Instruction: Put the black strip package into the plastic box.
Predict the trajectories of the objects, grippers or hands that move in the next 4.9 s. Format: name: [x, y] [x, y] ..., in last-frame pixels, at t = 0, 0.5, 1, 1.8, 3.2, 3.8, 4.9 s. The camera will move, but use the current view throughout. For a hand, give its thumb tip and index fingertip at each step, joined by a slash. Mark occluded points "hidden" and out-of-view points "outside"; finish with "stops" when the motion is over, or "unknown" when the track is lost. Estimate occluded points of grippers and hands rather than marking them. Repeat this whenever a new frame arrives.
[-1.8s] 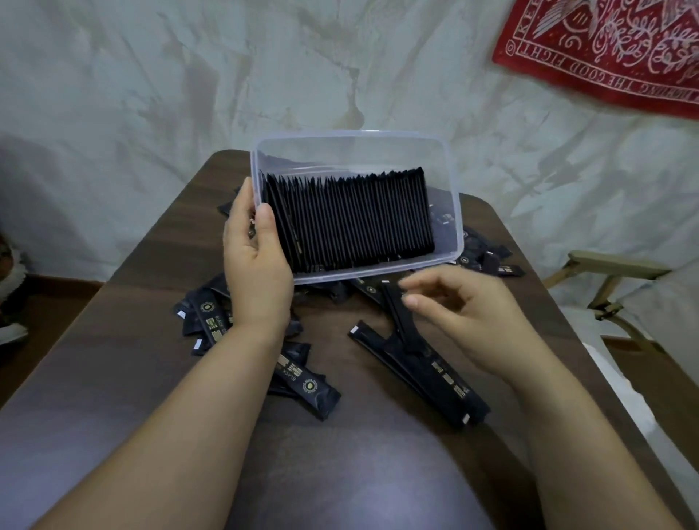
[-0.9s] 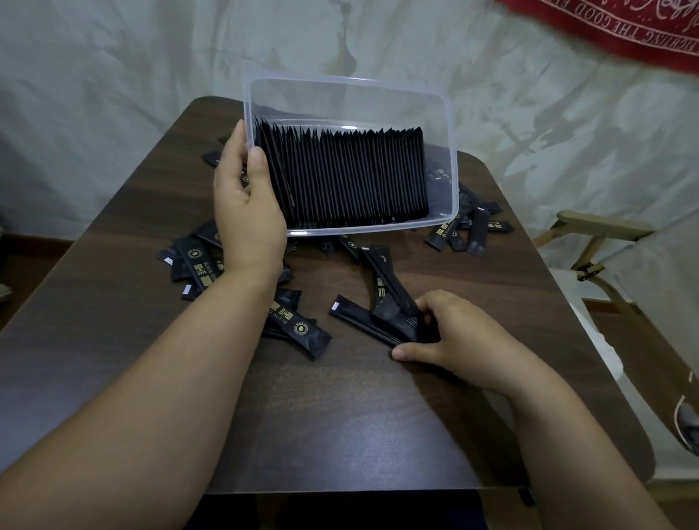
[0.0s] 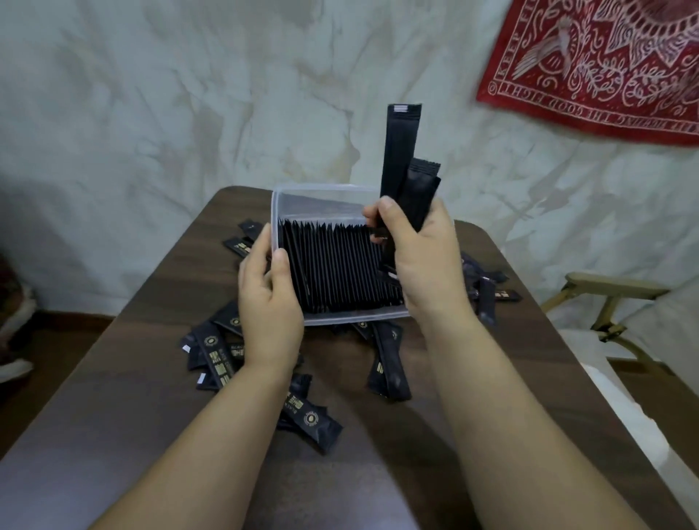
clear plastic box: [355, 255] [368, 255] [370, 256] stops
bunch of black strip packets: [406, 191] [339, 238] [337, 251] [344, 247] [349, 255] [333, 260] [320, 274]
left hand: [274, 251]/[267, 221] [281, 250]/[271, 219] [287, 248]/[279, 215] [287, 251]/[279, 218] stops
right hand: [381, 199]/[384, 197] [322, 256]/[330, 249] [319, 254]/[330, 267] [315, 246]/[329, 256] [330, 246]/[330, 241] [312, 251]/[317, 239] [310, 263]/[313, 242]

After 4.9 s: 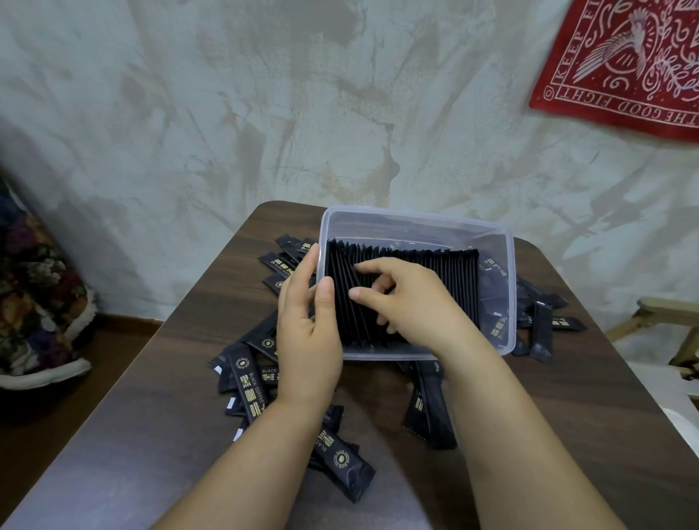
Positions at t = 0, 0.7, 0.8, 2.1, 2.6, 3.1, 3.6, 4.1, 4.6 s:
clear plastic box: [415, 284] [417, 285] [418, 286] [433, 299] [438, 302] [432, 294] [402, 261] [272, 228] [233, 239]
left hand: [325, 278]/[318, 243] [323, 279]/[318, 243] [323, 280]/[319, 245] [328, 282]/[336, 248] [344, 284]/[350, 256] [324, 278]/[332, 247] [285, 260]/[294, 233] [142, 231]/[153, 205] [86, 251]/[89, 223]
right hand: [345, 287]/[349, 263] [333, 291]/[356, 270] [335, 287]/[352, 268] [344, 298]/[357, 253] [343, 294]/[341, 233] [336, 293]/[348, 233] [343, 299]/[331, 254] [313, 394]/[302, 359] [278, 400]/[273, 351]

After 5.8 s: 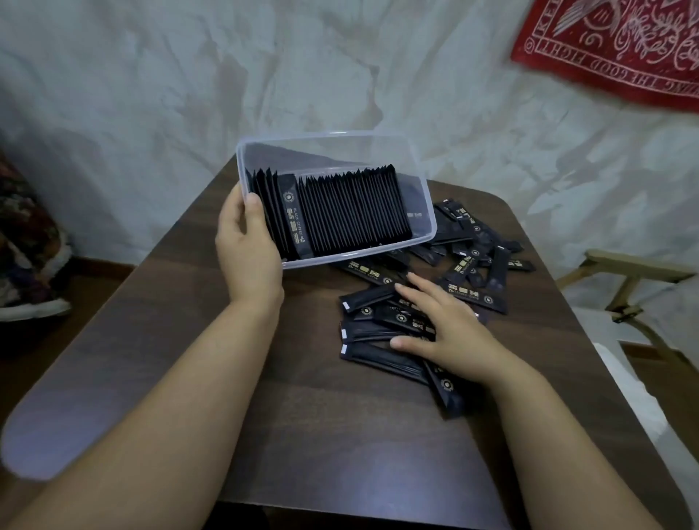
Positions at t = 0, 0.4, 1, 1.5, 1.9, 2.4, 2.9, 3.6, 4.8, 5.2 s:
clear plastic box: [336, 199] [355, 210] [355, 212] [358, 213] [362, 213] [363, 212] [365, 213] [367, 213] [370, 214] [362, 208]
bunch of black strip packets: [391, 304] [406, 310] [415, 305] [406, 197] [356, 197] [336, 201] [334, 213] [337, 219] hidden hidden
left hand: [246, 197]/[249, 177] [267, 203]/[273, 181] [270, 204]/[274, 182] [271, 206]/[274, 183] [275, 206]/[277, 180] [279, 205]/[280, 179] [279, 206]/[280, 180] [278, 207]/[280, 183] [276, 209]/[278, 189] [266, 207]/[266, 188]
right hand: [387, 340]/[390, 279] [400, 341]/[409, 288] [410, 315]/[401, 296] [393, 209]/[383, 203] [345, 202]/[340, 193] [318, 210]/[319, 201] [313, 213]/[324, 203] [329, 198]/[336, 212] [301, 214]/[320, 202] [305, 222]/[314, 211]

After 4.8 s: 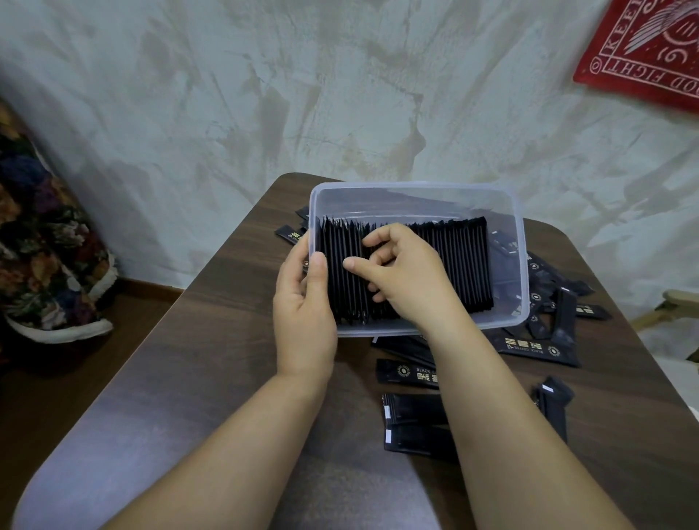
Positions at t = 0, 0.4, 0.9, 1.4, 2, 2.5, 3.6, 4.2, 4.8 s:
clear plastic box: [418, 258] [409, 251] [394, 243] [388, 250] [388, 253] [393, 255] [382, 246] [381, 246] [387, 248]
bunch of black strip packets: [417, 409] [417, 409] [417, 409] [445, 429] [422, 448] [421, 396] [406, 380] [443, 334] [439, 346]
black strip packet: [426, 441] [426, 441] [426, 441] [426, 441] [398, 448] [432, 447] [388, 469] stops
left hand: [314, 252]/[317, 228] [304, 251]/[304, 227] [290, 245]/[294, 218] [288, 246]/[293, 222] [291, 250]/[298, 225] [298, 248]/[303, 225] [284, 245]/[292, 222] stops
right hand: [341, 256]/[363, 244] [345, 265]/[355, 253] [399, 254]/[388, 238] [468, 498]/[468, 376] [400, 476]/[396, 398] [419, 401]/[414, 393] [388, 387]/[384, 347] [417, 328]/[421, 322] [401, 331]/[421, 287]

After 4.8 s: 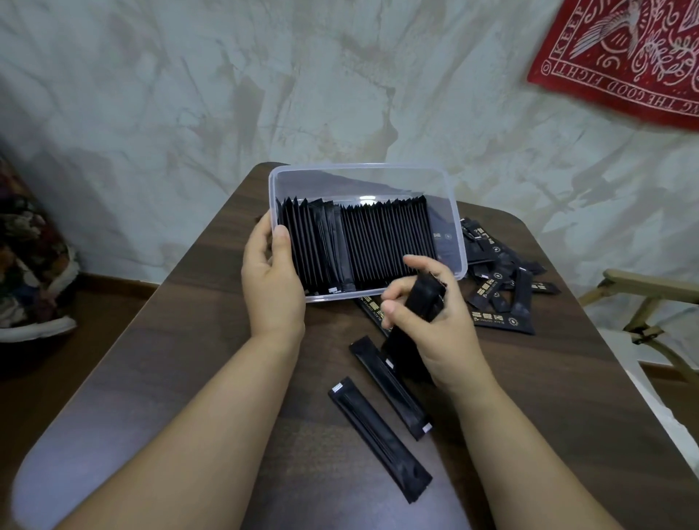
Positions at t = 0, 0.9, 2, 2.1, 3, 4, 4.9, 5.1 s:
clear plastic box: [367, 231] [379, 237] [392, 238] [393, 239] [392, 239] [394, 240] [407, 248] [407, 248]
bunch of black strip packets: [417, 311] [432, 257] [373, 239] [373, 239] [369, 248] hidden hidden hidden
left hand: [274, 229]/[276, 206] [287, 230]/[290, 205] [302, 230]/[306, 203] [303, 231]/[307, 202] [301, 231]/[306, 204] [305, 229]/[309, 201] [314, 234]/[319, 207] [311, 234]/[316, 208]
right hand: [382, 305]/[400, 263] [399, 253]/[398, 250] [348, 238]/[364, 218] [349, 241]/[366, 221] [350, 246]/[369, 223] [344, 233]/[363, 229] [338, 233]/[352, 191] [340, 233]/[353, 188]

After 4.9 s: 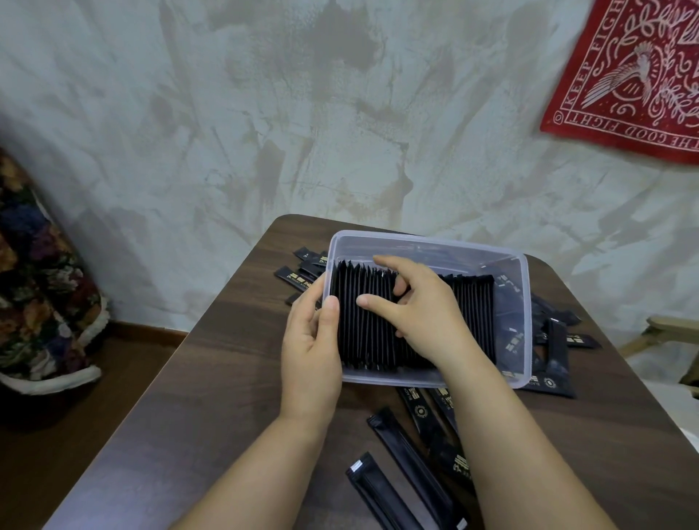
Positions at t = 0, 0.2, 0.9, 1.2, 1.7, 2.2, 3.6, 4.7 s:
clear plastic box: [427, 309] [427, 310] [405, 293] [386, 286] [367, 283] [361, 281] [396, 299] [403, 300]
bunch of black strip packets: [429, 411] [429, 411] [429, 411] [429, 411] [416, 386] [460, 370] [406, 256] hidden
left hand: [331, 297]/[335, 268] [328, 297]/[332, 269] [304, 290]/[307, 267] [290, 288]/[296, 261] [276, 287]/[280, 260] [273, 288]/[278, 266] [303, 293]/[306, 268] [312, 294]/[313, 269]
right hand: [355, 294]/[368, 250] [357, 293]/[369, 246] [374, 301]/[378, 287] [421, 311]/[419, 299] [397, 391]/[439, 368] [462, 393]/[469, 380] [396, 264]/[398, 266] [377, 294]/[392, 300]

